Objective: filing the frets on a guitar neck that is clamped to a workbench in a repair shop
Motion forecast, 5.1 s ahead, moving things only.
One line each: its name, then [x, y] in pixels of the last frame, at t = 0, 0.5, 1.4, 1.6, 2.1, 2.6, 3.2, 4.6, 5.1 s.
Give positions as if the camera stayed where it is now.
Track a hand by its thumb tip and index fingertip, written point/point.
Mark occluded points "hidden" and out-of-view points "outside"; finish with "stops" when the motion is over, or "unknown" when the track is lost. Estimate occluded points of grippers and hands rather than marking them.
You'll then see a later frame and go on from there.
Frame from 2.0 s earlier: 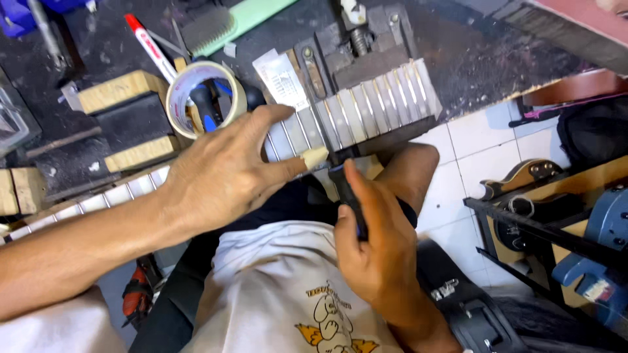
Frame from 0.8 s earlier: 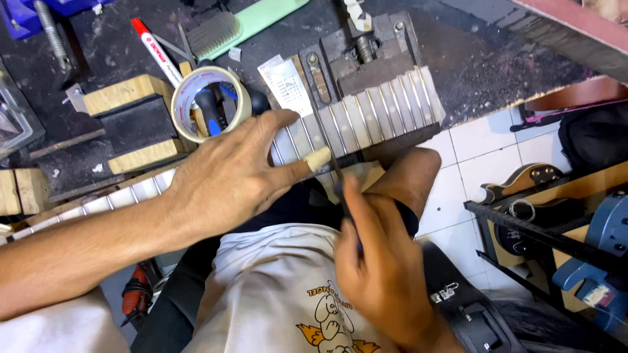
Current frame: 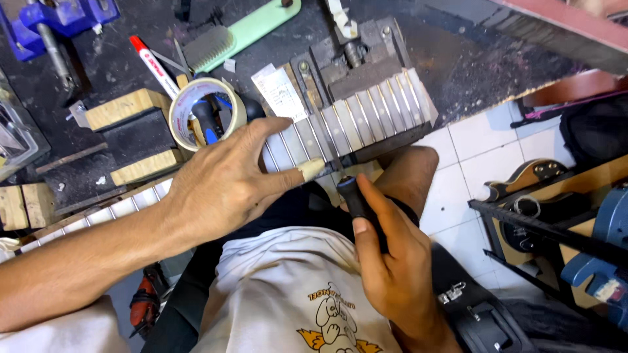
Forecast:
fret file with black and blue handle: [339, 169] [335, 189] [346, 212] [335, 185] [331, 190] [351, 221] [323, 167] [332, 186] [322, 158]
left hand: [289, 183]/[305, 164] [295, 183]/[303, 164] [297, 185]/[306, 161] [295, 186]/[300, 165] [294, 187]/[297, 168] [296, 184]/[295, 165] [302, 180]/[293, 146] [294, 179]/[301, 157] [299, 178]/[289, 138]
right hand: [365, 221]/[364, 179] [352, 237]/[351, 200] [362, 256]/[363, 230] [351, 227]/[352, 197] [350, 237]/[347, 206] [367, 267]/[368, 240] [335, 219]/[339, 177] [347, 238]/[348, 199] [334, 216]/[337, 172]

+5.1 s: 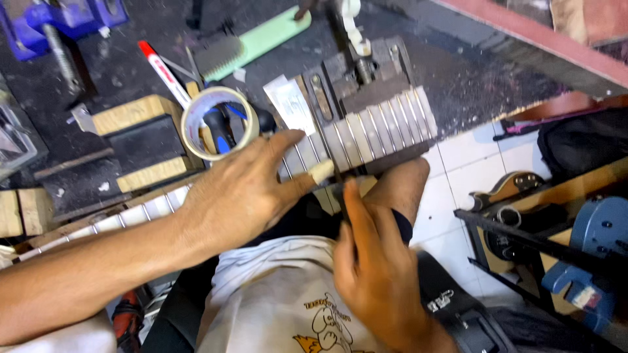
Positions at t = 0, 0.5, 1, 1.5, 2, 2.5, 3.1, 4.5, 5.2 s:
fret file with black and blue handle: [337, 171] [343, 200] [347, 218] [350, 208] [358, 233] [351, 211] [338, 196] [345, 199] [358, 238]
left hand: [312, 189]/[303, 150] [310, 194]/[314, 165] [307, 195]/[322, 176] [318, 192]/[308, 162] [310, 194]/[307, 175] [319, 191]/[296, 150] [305, 195]/[308, 173] [311, 198]/[316, 176] [314, 192]/[304, 166]
right hand: [346, 226]/[352, 185] [358, 254]/[359, 220] [362, 262]/[366, 235] [362, 252]/[366, 223] [369, 282]/[367, 257] [357, 254]/[361, 223] [349, 248]/[349, 212] [357, 245]/[355, 218] [367, 285]/[367, 259]

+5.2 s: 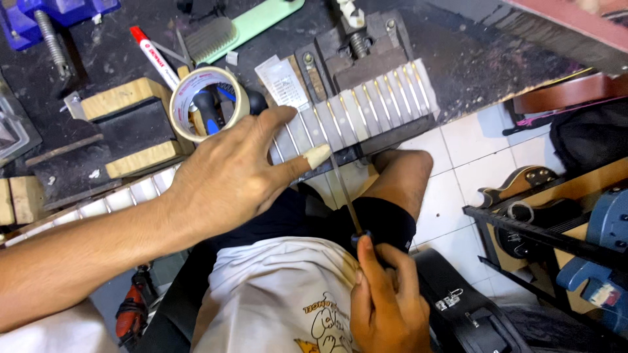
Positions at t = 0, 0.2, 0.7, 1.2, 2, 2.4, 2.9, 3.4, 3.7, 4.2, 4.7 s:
fret file with black and blue handle: [355, 222] [331, 146] [332, 149] [351, 145] [341, 168] [342, 171] [335, 147] [343, 163] [331, 139] [342, 164] [344, 163]
left hand: [306, 171]/[296, 145] [299, 168]/[299, 150] [296, 171]/[297, 149] [299, 170]/[300, 152] [298, 172]/[320, 147] [303, 168]/[315, 135] [296, 166]/[301, 133] [297, 172]/[310, 122] [299, 169]/[302, 128] [295, 169]/[302, 131] [300, 162]/[304, 137]
right hand: [365, 272]/[364, 243] [339, 204]/[336, 163] [339, 201]/[338, 160] [366, 209]/[374, 163] [362, 215]/[359, 177] [357, 219]/[359, 178] [355, 197]/[353, 150] [373, 213]/[365, 172] [357, 187]/[352, 142] [364, 212]/[356, 174] [369, 213]/[365, 173]

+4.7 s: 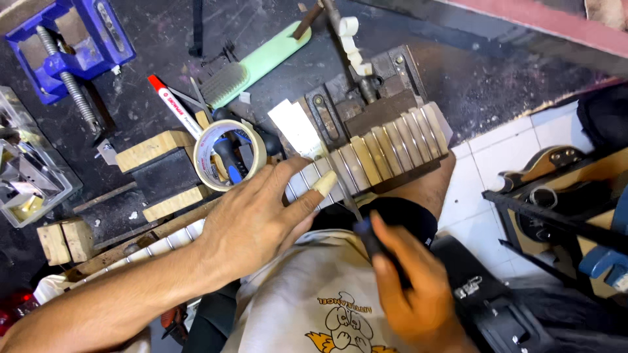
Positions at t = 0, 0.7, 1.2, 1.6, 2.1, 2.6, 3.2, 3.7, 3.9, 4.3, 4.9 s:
fret file with black and blue handle: [355, 211] [360, 225] [360, 220] [346, 191] [361, 228] [349, 205] [357, 227] [346, 198] [359, 223] [358, 220] [367, 248]
left hand: [314, 209]/[316, 185] [310, 216]/[311, 201] [313, 213]/[312, 193] [316, 216]/[314, 198] [313, 214]/[312, 196] [322, 204]/[306, 160] [324, 207]/[303, 162] [318, 211]/[316, 180] [314, 214]/[320, 189] [315, 214]/[316, 186] [322, 211]/[306, 162]
right hand: [381, 261]/[375, 219] [379, 275]/[378, 229] [382, 269]/[376, 222] [369, 240]/[366, 194] [381, 278]/[377, 230] [367, 255]/[367, 206] [373, 274]/[375, 232] [362, 245]/[362, 200] [379, 272]/[378, 226] [379, 270]/[376, 223] [384, 292]/[386, 255]

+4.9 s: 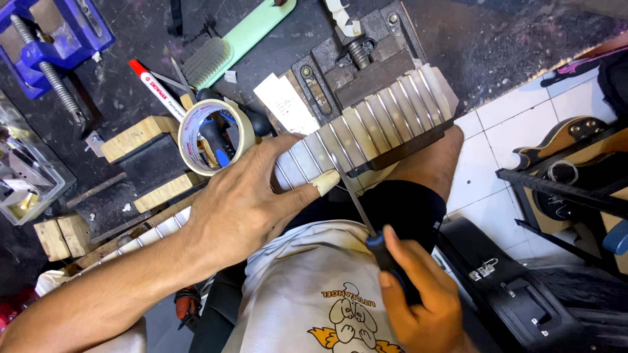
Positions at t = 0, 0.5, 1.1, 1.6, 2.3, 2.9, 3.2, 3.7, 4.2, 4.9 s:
fret file with black and blue handle: [368, 226] [367, 214] [365, 226] [362, 206] [363, 208] [373, 231] [362, 217] [368, 232] [360, 223] [353, 212]
left hand: [316, 189]/[298, 138] [305, 198]/[312, 181] [314, 199]/[304, 173] [305, 198]/[318, 182] [312, 200]/[321, 181] [311, 199]/[318, 180] [318, 199]/[291, 150] [315, 177]/[297, 142] [289, 187]/[317, 156] [306, 191]/[310, 160]
right hand: [387, 271]/[388, 232] [388, 263]/[385, 217] [380, 268]/[383, 235] [381, 252]/[380, 211] [383, 256]/[385, 219] [396, 266]/[385, 253] [386, 267]/[369, 238] [383, 266]/[374, 246] [379, 271]/[368, 234] [370, 259]/[365, 224]

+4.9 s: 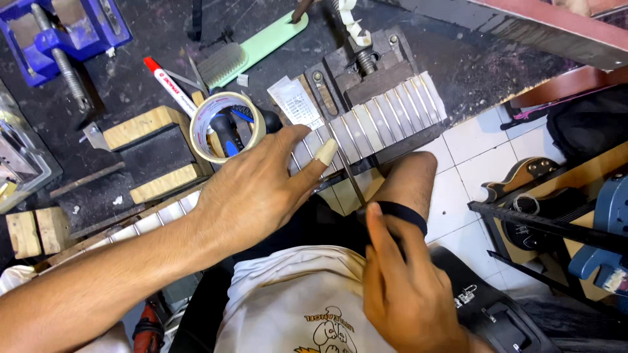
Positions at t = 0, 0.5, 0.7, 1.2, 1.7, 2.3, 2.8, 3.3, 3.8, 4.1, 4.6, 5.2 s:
fret file with black and blue handle: [360, 198] [353, 182] [357, 186] [358, 194] [349, 172] [352, 185] [365, 207] [372, 171] [353, 168] [375, 207] [374, 208] [347, 149]
left hand: [313, 180]/[320, 150] [304, 179]/[322, 148] [311, 178]/[321, 150] [312, 184]/[314, 161] [316, 187]/[317, 161] [317, 185]/[322, 162] [319, 181]/[315, 153] [312, 184]/[319, 141] [315, 181]/[316, 152] [315, 178]/[315, 152] [315, 179]/[315, 157] [314, 183]/[321, 148]
right hand: [374, 245]/[373, 207] [364, 235]/[367, 188] [371, 239]/[372, 194] [375, 247]/[373, 207] [363, 227]/[359, 183] [365, 240]/[364, 195] [383, 258]/[380, 215] [398, 220]/[398, 173] [374, 214]/[369, 172] [402, 246]/[393, 207] [396, 249]/[388, 208] [369, 193]/[364, 148]

